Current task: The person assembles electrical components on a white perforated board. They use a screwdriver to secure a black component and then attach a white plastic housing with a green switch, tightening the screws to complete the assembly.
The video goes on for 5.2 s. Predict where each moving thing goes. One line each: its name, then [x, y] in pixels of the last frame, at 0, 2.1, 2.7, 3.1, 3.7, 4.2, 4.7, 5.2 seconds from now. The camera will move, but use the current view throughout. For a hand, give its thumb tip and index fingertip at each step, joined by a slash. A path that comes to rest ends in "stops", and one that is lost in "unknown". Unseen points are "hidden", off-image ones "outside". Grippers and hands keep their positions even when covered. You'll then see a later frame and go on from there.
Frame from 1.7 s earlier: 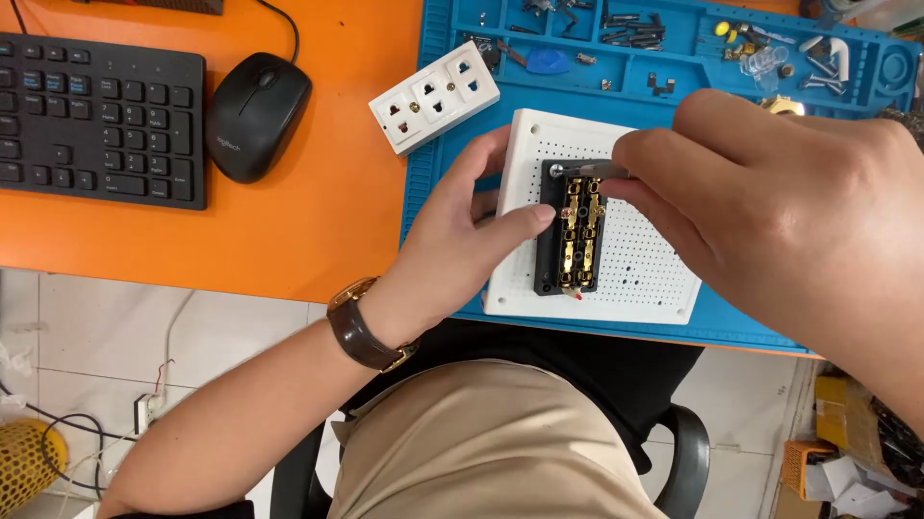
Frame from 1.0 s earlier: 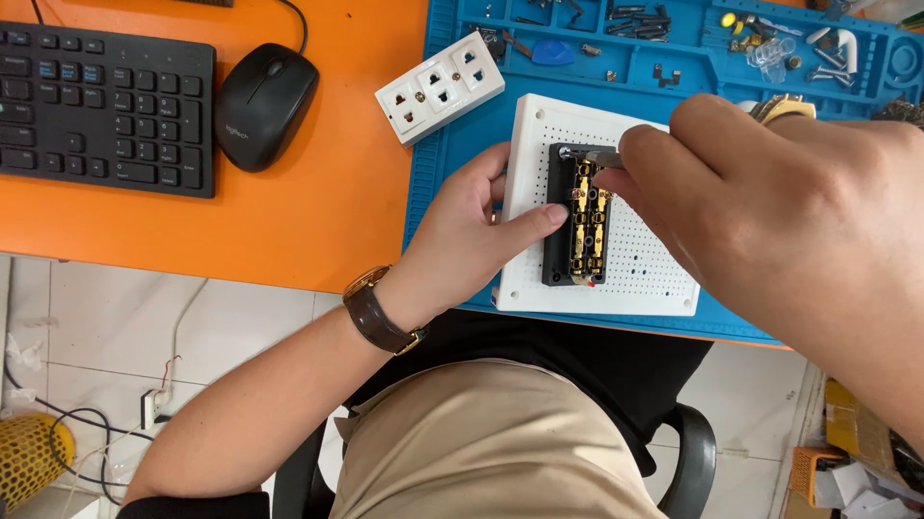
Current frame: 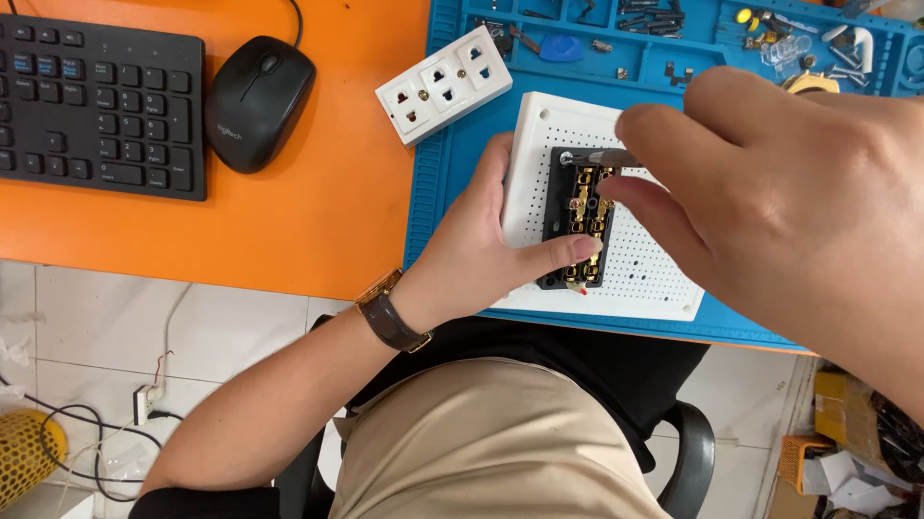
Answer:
white perforated board: [606, 211] [611, 224] [576, 195] [587, 204] [608, 217] [689, 226] [685, 217] [636, 361]
black socket base with brass contacts: [579, 219] [558, 228] [514, 212] [526, 218] [545, 231] [625, 250] [624, 218] [604, 282]
metal screwdriver: [612, 159] [910, 307] [739, 317] [721, 315] [693, 318] [812, 290] [780, 151] [845, 220]
left hand: [590, 243]/[551, 145] [564, 228]/[538, 155] [525, 209]/[511, 146] [538, 216]/[517, 151] [560, 229]/[543, 162] [628, 280]/[595, 133] [644, 245]/[673, 70] [600, 308]/[678, 169]
right hand: [623, 202]/[639, 131] [874, 306]/[828, 328] [713, 297]/[725, 333] [694, 299]/[712, 334] [666, 300]/[682, 328] [732, 235]/[775, 164] [693, 160]/[723, 117] [778, 236]/[690, 245]

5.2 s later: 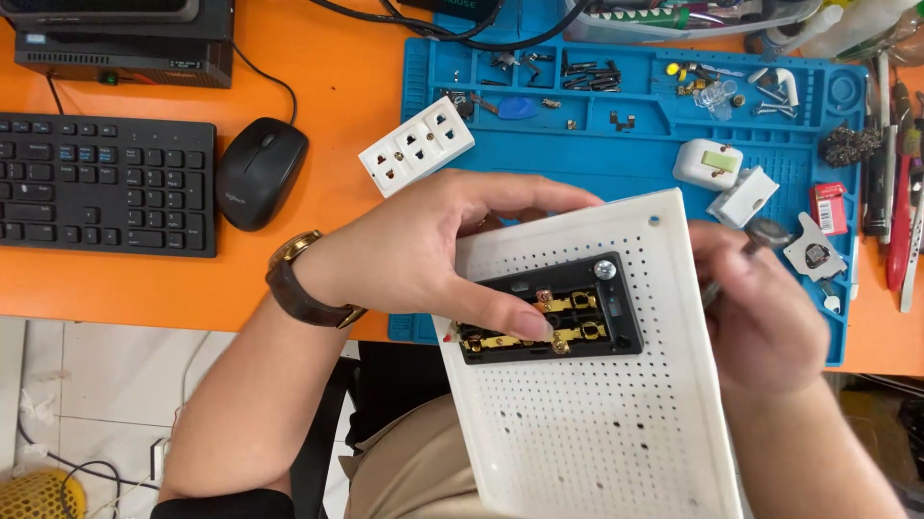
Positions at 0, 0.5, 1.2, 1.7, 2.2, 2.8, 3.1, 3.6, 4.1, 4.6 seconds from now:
white perforated board: [589, 378] [603, 390] [589, 390] [588, 396] [587, 396] [599, 376] [605, 366] [610, 285] [566, 220] [569, 230]
black socket base with brass contacts: [549, 310] [567, 319] [554, 308] [558, 313] [557, 314] [560, 303] [564, 299] [524, 268] [511, 240] [511, 241]
metal screwdriver: [754, 245] [708, 274] [679, 270] [674, 281] [665, 273] [669, 249] [668, 251] [827, 290] outside [759, 272]
left hand: [543, 331]/[605, 212] [557, 325]/[623, 236] [550, 310]/[602, 236] [556, 316]/[605, 242] [554, 317]/[605, 241] [559, 306]/[600, 231] [561, 304]/[599, 224] [515, 259]/[495, 196] [511, 247]/[468, 180] [512, 247]/[472, 183]
right hand: [699, 262]/[637, 273] [625, 303]/[624, 263] [627, 267]/[620, 244] [621, 271]/[613, 255] [628, 267]/[616, 253] [682, 242]/[655, 225] [691, 245]/[660, 231] [845, 254]/[803, 257] [906, 283]/[889, 265] [703, 272]/[738, 243]

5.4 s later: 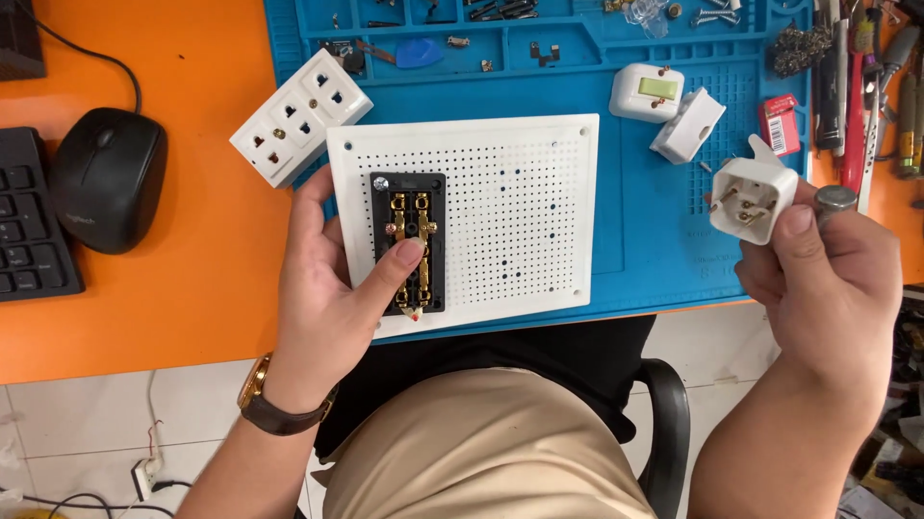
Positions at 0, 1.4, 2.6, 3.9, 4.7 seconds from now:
white perforated board: [468, 223] [468, 242] stops
black socket base with brass contacts: [409, 242] [417, 258] [425, 268] stops
metal screwdriver: [834, 206] [657, 244] [553, 192] [552, 217] [594, 187]
white switch with green rocker: [751, 199] [589, 213] [501, 184] [501, 206] [494, 212]
left hand: [412, 246]/[354, 165] [428, 260]/[319, 164] [317, 231]/[317, 189] [506, 248]/[494, 166] [492, 241]/[495, 191]
right hand: [790, 213]/[796, 264] [595, 233]/[602, 182] [513, 185]/[498, 161] [507, 227]/[501, 183] [555, 189]/[552, 179]

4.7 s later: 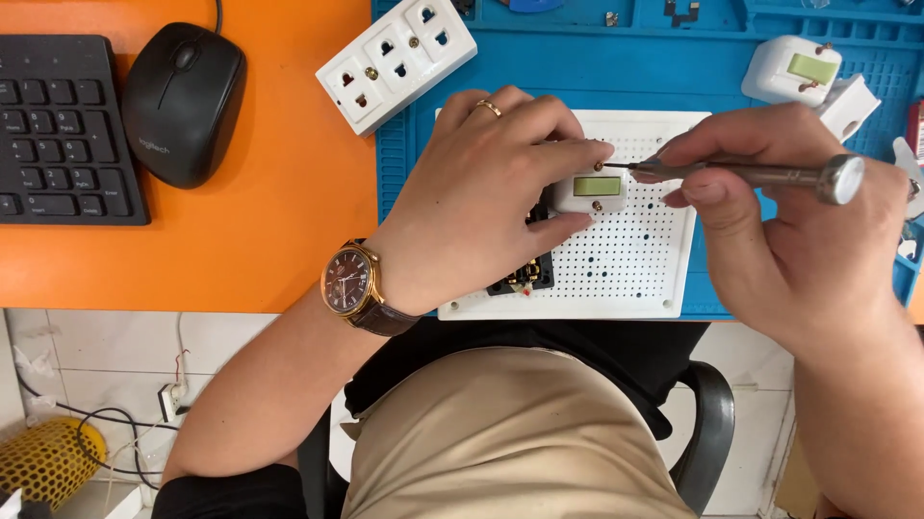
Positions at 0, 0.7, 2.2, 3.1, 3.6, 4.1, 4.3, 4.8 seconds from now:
metal screwdriver: [744, 173] [686, 134] [612, 167] [608, 171] [606, 173] [601, 175] [599, 176] [595, 179]
left hand: [587, 220]/[603, 165] [582, 220]/[604, 163] [581, 226]/[597, 172] [583, 227]/[600, 181] [580, 227]/[603, 173] [578, 230]/[583, 187] [578, 229]/[579, 190] [580, 234]/[588, 183]
right hand: [699, 171]/[682, 158] [635, 148]/[661, 141] [604, 163]/[721, 177] [620, 148]/[717, 180] [627, 162]/[682, 157] [749, 119]/[722, 173] [755, 114]/[736, 202] [719, 132]/[730, 200]

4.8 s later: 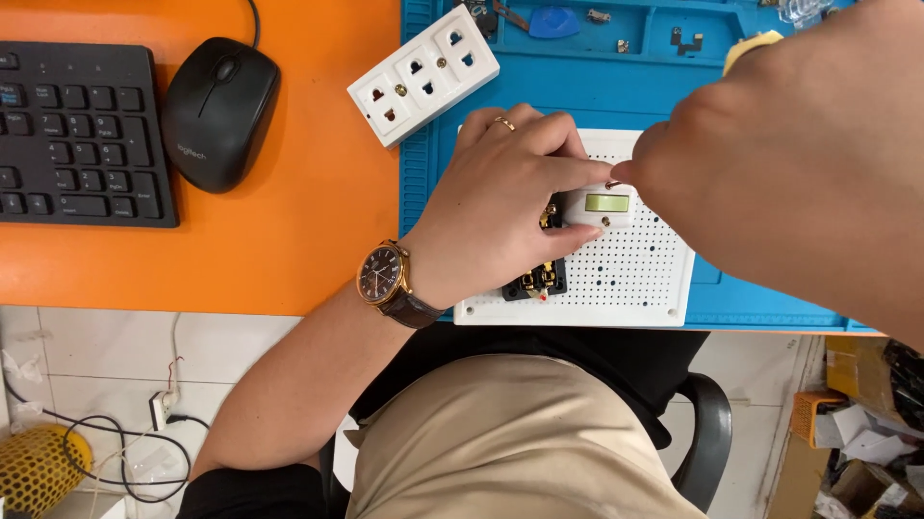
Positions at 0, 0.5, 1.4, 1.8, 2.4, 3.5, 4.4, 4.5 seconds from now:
metal screwdriver: [615, 183] [615, 181] [617, 182] [618, 183] [620, 184] [637, 182] [637, 224] [637, 224]
right hand: [733, 141]/[748, 202] [752, 148]/[731, 198] [730, 175]/[692, 191] [721, 172]/[713, 206] [712, 174]/[690, 182] [650, 184]/[699, 179] [664, 224]/[716, 231] [663, 227]/[715, 231]

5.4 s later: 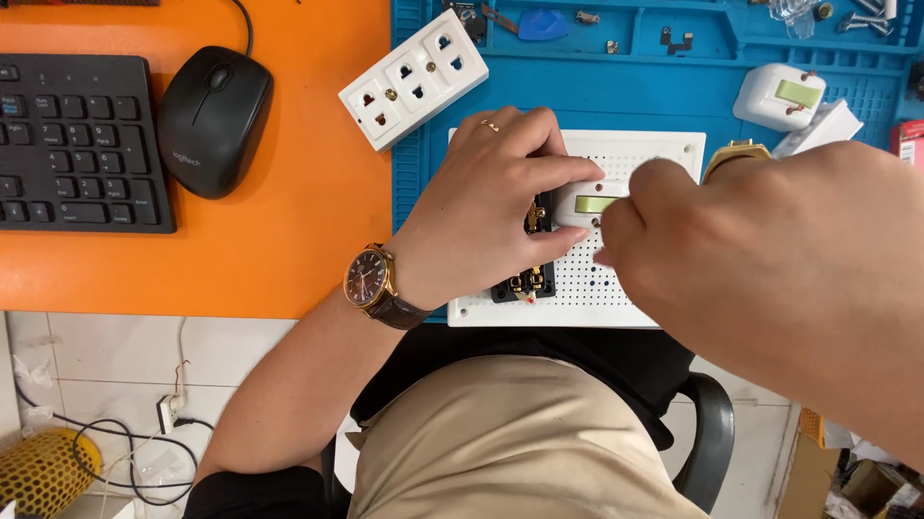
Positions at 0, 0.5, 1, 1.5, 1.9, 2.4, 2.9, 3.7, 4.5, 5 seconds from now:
metal screwdriver: hidden hidden hidden [604, 225] hidden hidden hidden hidden [627, 232] [616, 232]
left hand: [584, 227]/[594, 189] [585, 227]/[594, 188] [581, 225]/[592, 192] [585, 228]/[593, 193] [583, 227]/[594, 188] [587, 232]/[594, 189] [578, 221]/[600, 185] [589, 230]/[600, 180] [593, 232]/[612, 164] [585, 221]/[607, 164]
right hand: [702, 215]/[695, 244] [723, 214]/[693, 242] [720, 212]/[705, 255] [670, 219]/[699, 242] [701, 222]/[680, 225] [728, 231]/[720, 277] [723, 239]/[712, 272] [747, 220]/[736, 268] [634, 212]/[611, 215] [663, 209]/[614, 212]

